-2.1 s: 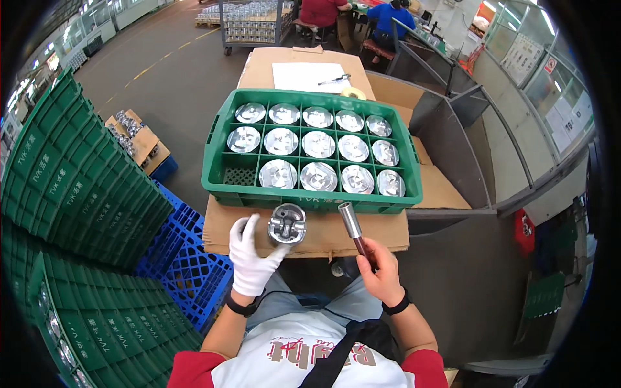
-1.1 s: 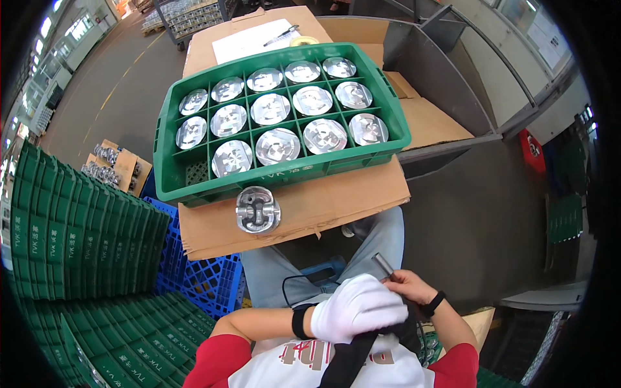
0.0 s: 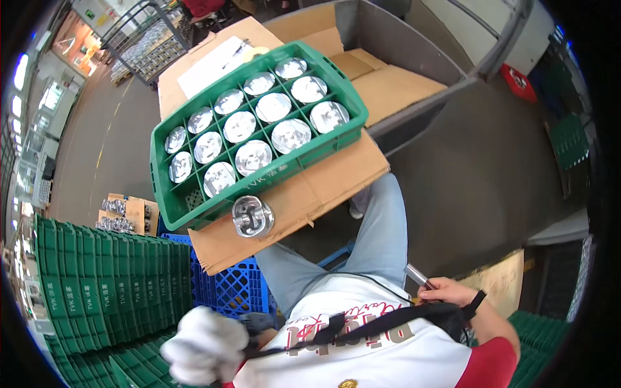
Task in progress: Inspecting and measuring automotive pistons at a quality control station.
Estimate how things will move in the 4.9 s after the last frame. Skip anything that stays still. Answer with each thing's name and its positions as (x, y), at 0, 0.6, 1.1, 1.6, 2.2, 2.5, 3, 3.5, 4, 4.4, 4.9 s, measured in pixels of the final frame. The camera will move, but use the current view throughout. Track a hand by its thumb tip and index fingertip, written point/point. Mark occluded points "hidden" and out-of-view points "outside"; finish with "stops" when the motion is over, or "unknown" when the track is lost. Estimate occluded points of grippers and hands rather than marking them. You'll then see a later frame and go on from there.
steel plug gauge with red-brown handle: (424, 282) (398, 245) (321, 196) (307, 206) (300, 211) (314, 204) (305, 196) (305, 202) (312, 199) (292, 219) (317, 140)
silver aluminium piston: (252, 216) (252, 216) (252, 216) (255, 217) (251, 223) (268, 217) (263, 204) (264, 208) (271, 209) (265, 232) (158, 234)
left hand: (234, 373)/(224, 377) (322, 308)/(329, 295) (279, 253)/(267, 240) (279, 217)/(256, 203) (273, 222)/(256, 208) (292, 220)/(256, 201) (282, 210)/(246, 191) (284, 212)/(251, 194) (293, 222)/(261, 192) (231, 226)/(267, 210) (146, 227)/(162, 205)
right hand: (420, 296)/(417, 299) (394, 262)/(395, 264) (319, 208)/(313, 190) (315, 213)/(299, 198) (320, 211)/(294, 205) (326, 205)/(308, 198) (304, 206)/(313, 197) (303, 212)/(311, 202) (333, 201)/(338, 194) (318, 219)/(317, 209) (335, 151)/(339, 145)

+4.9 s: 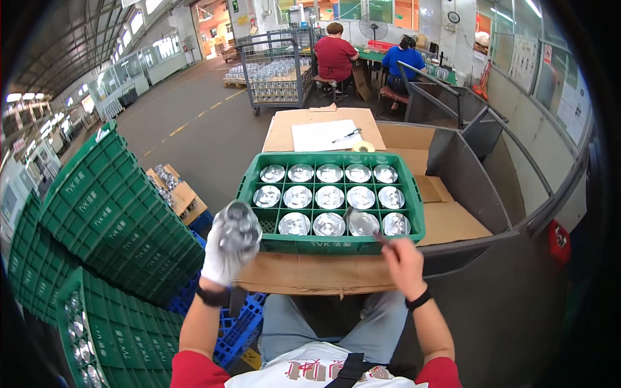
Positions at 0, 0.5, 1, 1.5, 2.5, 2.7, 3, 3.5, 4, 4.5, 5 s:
steel plug gauge with red-brown handle: (376, 236) (378, 205) (380, 205) (403, 179) (409, 362) (409, 356) (457, 310) (437, 261) (420, 232) (398, 181) (389, 184)
silver aluminium piston: (238, 229) (262, 220) stops
left hand: (223, 218)/(244, 212) (264, 230)/(259, 206) (260, 225)/(260, 209) (269, 231)/(259, 217) (259, 184)/(264, 176) (268, 196)/(274, 186) (236, 191)/(244, 180) (127, 187)/(132, 183) (272, 231)/(272, 220) (294, 229)/(288, 214) (294, 228)/(281, 202)
right hand: (385, 250)/(390, 247) (389, 225)/(394, 226) (391, 225)/(397, 225) (413, 207)/(412, 206) (402, 383)/(405, 384) (402, 381)/(407, 378) (429, 343)/(439, 339) (417, 285)/(424, 292) (409, 258)/(407, 258) (393, 205)/(392, 209) (388, 207)/(387, 214)

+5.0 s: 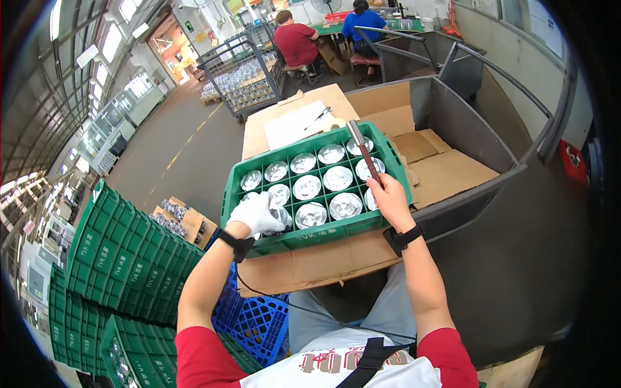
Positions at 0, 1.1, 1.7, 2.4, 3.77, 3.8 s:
steel plug gauge with red-brown handle: (366, 155) (355, 270) (346, 266) (346, 268) (327, 260) (326, 259)
silver aluminium piston: (277, 219) (310, 261) (301, 258) (299, 258) (313, 256) (313, 256)
left hand: (282, 226)/(266, 204) (322, 278)/(304, 244) (315, 268)/(295, 240) (311, 268)/(292, 241) (288, 265)/(307, 245) (288, 263)/(309, 243)
right hand: (371, 180)/(373, 187) (374, 278)/(378, 269) (365, 276)/(375, 273) (359, 277)/(369, 273) (338, 271)/(337, 262) (337, 268)/(335, 259)

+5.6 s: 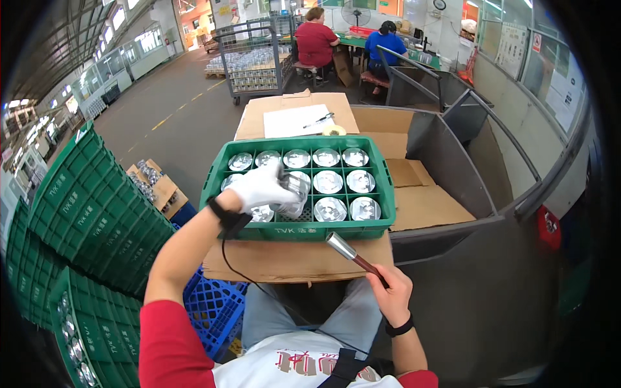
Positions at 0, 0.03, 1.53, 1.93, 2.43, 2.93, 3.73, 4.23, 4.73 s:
steel plug gauge with red-brown handle: (361, 262) (358, 262) (307, 270) (312, 271) (291, 265) (292, 264) (373, 272) (377, 267) (377, 269)
silver aluminium piston: (290, 195) (286, 194) (266, 253) (271, 254) (269, 257) (289, 261) (294, 213) stops
left hand: (293, 200)/(285, 187) (288, 192)/(283, 181) (273, 264)/(256, 237) (282, 269)/(262, 242) (274, 272)/(260, 245) (245, 260)/(297, 261) (296, 217)/(299, 205) (343, 215)/(333, 208) (318, 206)/(317, 178)
right hand: (368, 275)/(373, 267) (367, 275)/(372, 267) (320, 282)/(329, 280) (326, 282)/(332, 276) (298, 272)/(304, 268) (316, 277)/(319, 265) (379, 285)/(384, 277) (381, 279)/(387, 271) (384, 283)/(390, 275)

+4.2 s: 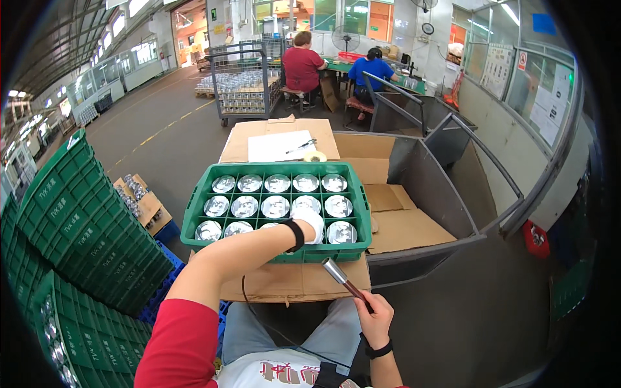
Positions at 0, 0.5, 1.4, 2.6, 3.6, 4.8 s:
steel plug gauge with red-brown handle: (351, 288) (351, 290) (301, 291) (298, 294) (283, 280) (360, 294)
silver aluminium piston: (310, 231) (299, 224) (247, 268) (257, 278) (261, 272) (294, 252)
left hand: (320, 238)/(311, 231) (292, 229)/(294, 201) (222, 256)/(255, 263) (267, 293)/(256, 262) (231, 266)/(271, 273) (263, 235)/(302, 254)
right hand: (356, 299)/(361, 292) (358, 303)/(364, 296) (317, 307)/(324, 300) (314, 306)/(318, 298) (295, 291)/(297, 280) (369, 307)/(371, 295)

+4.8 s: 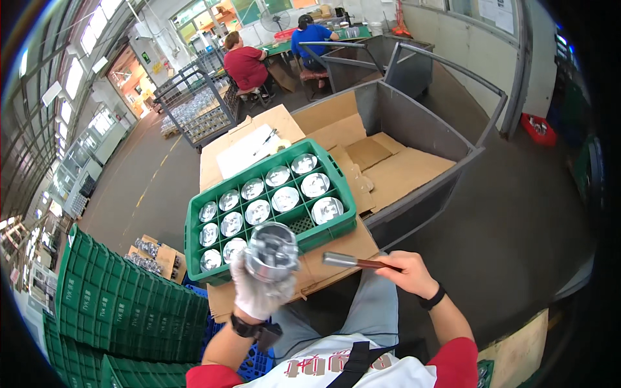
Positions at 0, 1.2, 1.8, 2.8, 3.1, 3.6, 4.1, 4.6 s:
steel plug gauge with red-brown handle: (364, 263) (390, 259) (401, 255) (314, 287) (314, 280) (302, 283) (301, 278) (281, 283)
silver aluminium piston: (272, 252) (285, 227) stops
silver aluminium piston: (327, 210) hidden (322, 203) (263, 288) (272, 282) (263, 285) stops
left hand: (239, 249)/(284, 250) (338, 205)/(330, 202) (333, 205)/(323, 186) (243, 275)/(277, 276) (253, 275)/(258, 272) (281, 293)/(251, 272) stops
right hand: (378, 273)/(375, 260) (400, 271)/(401, 260) (410, 272)/(413, 259) (336, 294)/(334, 283) (333, 286)/(331, 276) (323, 287)/(321, 279) (320, 282)/(320, 274) (292, 289)/(294, 282)

